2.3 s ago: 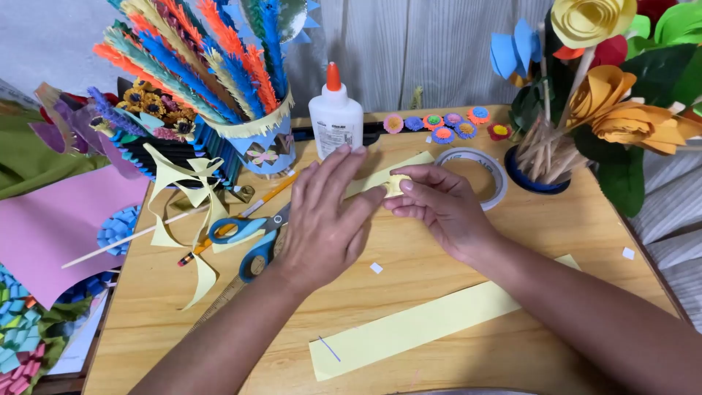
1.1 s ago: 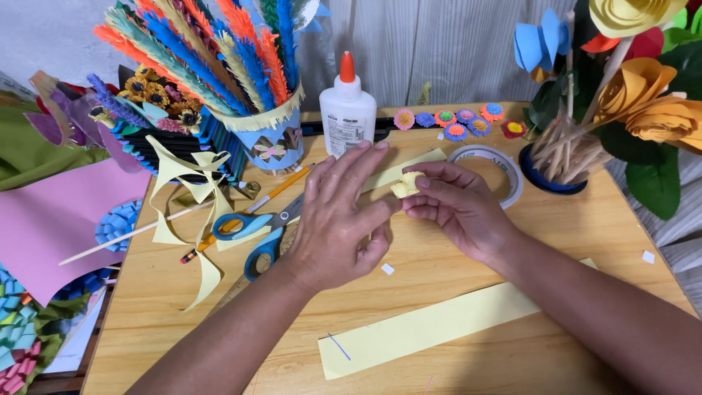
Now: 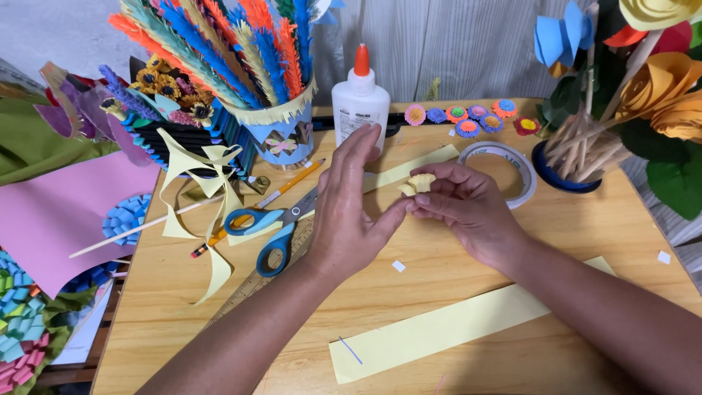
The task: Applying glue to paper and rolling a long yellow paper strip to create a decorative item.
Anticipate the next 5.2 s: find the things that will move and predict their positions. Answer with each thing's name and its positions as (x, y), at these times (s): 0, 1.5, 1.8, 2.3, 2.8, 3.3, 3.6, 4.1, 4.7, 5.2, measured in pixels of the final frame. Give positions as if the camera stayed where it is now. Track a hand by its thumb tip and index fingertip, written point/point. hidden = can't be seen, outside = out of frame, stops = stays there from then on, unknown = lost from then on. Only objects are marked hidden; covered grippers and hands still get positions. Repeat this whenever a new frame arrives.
left hand: (411, 198)/(375, 130) (405, 201)/(371, 129) (405, 200)/(371, 129) (408, 204)/(372, 129) (406, 203)/(372, 129) (406, 203)/(371, 131) (406, 199)/(361, 127) (400, 203)/(363, 126) (402, 199)/(365, 127) (392, 215)/(399, 192)
right hand: (422, 202)/(417, 174) (418, 205)/(414, 178) (418, 203)/(415, 178) (423, 199)/(419, 173) (423, 202)/(418, 174) (424, 198)/(418, 178) (420, 204)/(415, 177) (408, 213)/(407, 185) (415, 204)/(410, 180) (420, 195)/(416, 178)

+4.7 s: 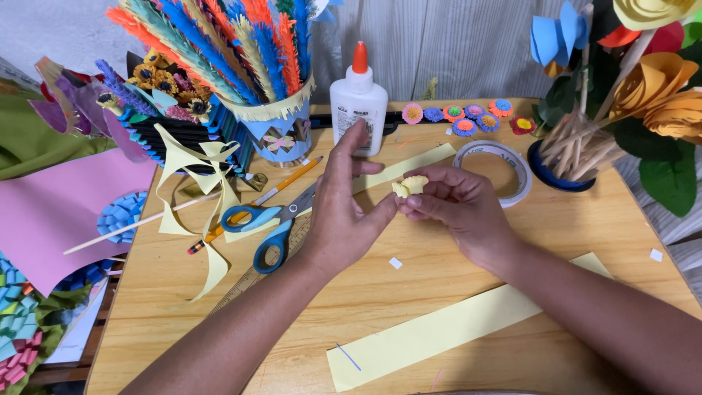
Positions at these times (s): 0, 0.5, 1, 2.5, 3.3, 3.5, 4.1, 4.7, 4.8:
small rolled yellow fringed paper flower: (411, 185) (415, 177) (415, 178) (406, 190) (407, 196) stops
left hand: (398, 197)/(362, 124) (389, 212)/(396, 189) (389, 214)/(403, 186) (394, 201)/(393, 209) (390, 205)/(389, 201) (389, 204)/(388, 205) (389, 203)/(384, 211) (391, 205)/(385, 211) (392, 205)/(390, 198)
right hand: (411, 202)/(407, 178) (416, 193)/(412, 175) (414, 195)/(410, 180) (410, 205)/(402, 188) (406, 209)/(399, 184) (405, 211)/(398, 185) (406, 212)/(399, 186) (403, 218)/(394, 194) (404, 212)/(394, 192)

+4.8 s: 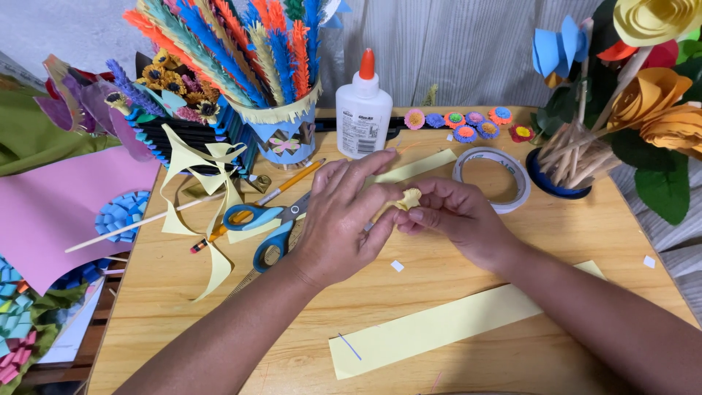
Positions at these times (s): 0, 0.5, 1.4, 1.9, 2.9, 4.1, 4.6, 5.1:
small rolled yellow fringed paper flower: (409, 199) (412, 197) (412, 203) (413, 201) (412, 205) (410, 214) (410, 211) (408, 208)
left hand: (399, 206)/(397, 199) (400, 215)/(394, 210) (405, 221)/(403, 205) (411, 215)/(402, 216) (408, 216)/(400, 219) (408, 224)/(409, 209) (409, 223)/(406, 209) (408, 219)/(403, 207)
right hand: (409, 214)/(399, 194) (414, 210)/(404, 192) (414, 218)/(410, 197) (415, 215)/(409, 194) (417, 217)/(406, 203) (427, 210)/(407, 193) (418, 223)/(414, 172) (416, 220)/(413, 175)

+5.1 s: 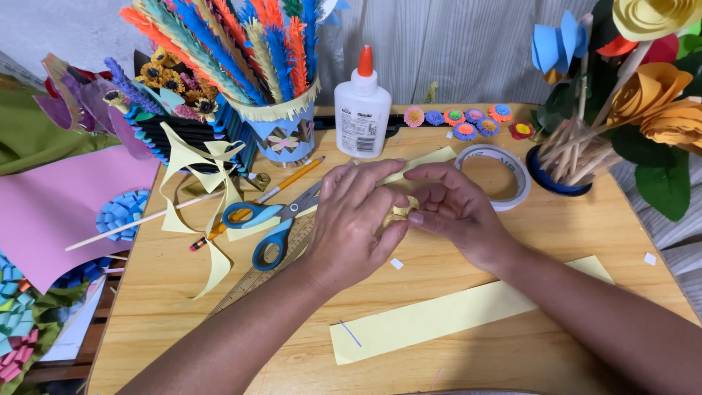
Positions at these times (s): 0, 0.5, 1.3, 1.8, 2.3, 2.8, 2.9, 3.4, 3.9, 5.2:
small rolled yellow fringed paper flower: (406, 206) (405, 205) (409, 207) (409, 210) (407, 210) (407, 208) (406, 209) (410, 218) (412, 225) (421, 203)
left hand: (407, 218)/(401, 206) (405, 218)/(401, 204) (403, 217)/(396, 216) (400, 219)/(396, 219) (399, 219)/(397, 191) (399, 221)/(388, 164) (398, 222)/(387, 162) (401, 226)/(378, 153) (411, 239)/(370, 149) (380, 202)/(384, 177)
right hand: (415, 219)/(411, 174) (415, 213)/(412, 174) (412, 213)/(412, 200) (412, 218)/(412, 204) (423, 207)/(410, 199) (413, 220)/(399, 200) (413, 219)/(398, 200) (409, 242)/(394, 212) (407, 253)/(389, 222) (425, 214)/(413, 188)

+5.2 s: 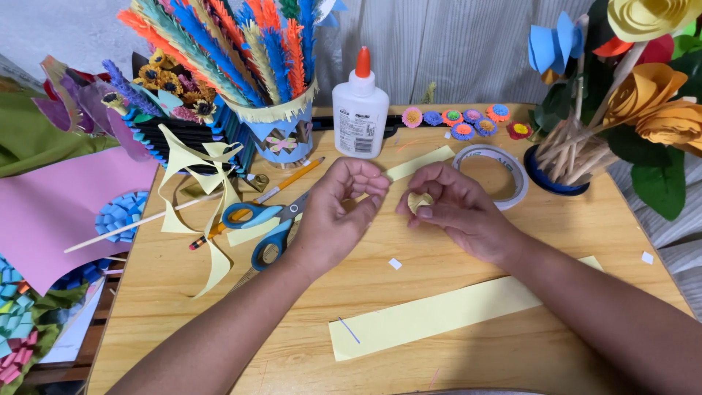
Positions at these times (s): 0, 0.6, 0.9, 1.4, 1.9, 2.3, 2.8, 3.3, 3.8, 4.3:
small rolled yellow fringed paper flower: (419, 202) (414, 196) (413, 197) (413, 196) (407, 203) (399, 211) (403, 218) (402, 201) stops
left hand: (378, 202)/(381, 176) (383, 191)/(380, 190) (383, 184)/(382, 198) (374, 178)/(386, 202) (385, 205)/(399, 184) (392, 216)/(406, 201) (401, 225)/(409, 209) (403, 211)/(399, 191) (402, 210)/(399, 187) (400, 212)/(399, 193)
right hand: (422, 213)/(411, 188) (417, 207)/(410, 185) (415, 206)/(408, 188) (416, 201)/(406, 187) (409, 210)/(404, 188) (404, 222)/(400, 203) (407, 218)/(401, 211) (408, 217)/(405, 189) (409, 210)/(406, 198) (409, 215)/(409, 194)

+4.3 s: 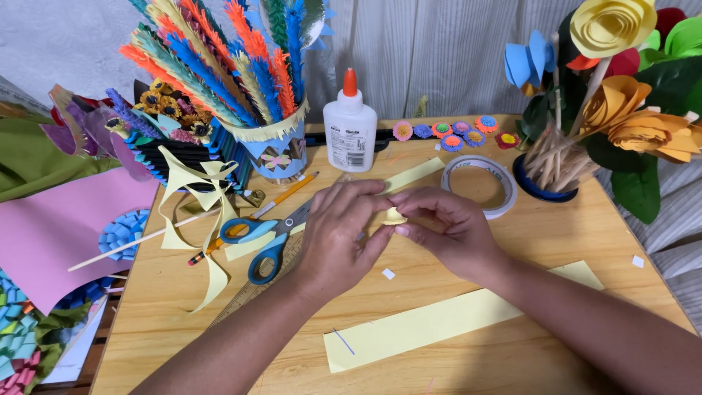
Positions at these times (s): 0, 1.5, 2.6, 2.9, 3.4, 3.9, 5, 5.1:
right hand: (399, 228)/(399, 208) (402, 221)/(398, 208) (397, 229)/(400, 189) (394, 233)/(401, 198) (397, 230)/(403, 213) (399, 228)/(401, 211) stops

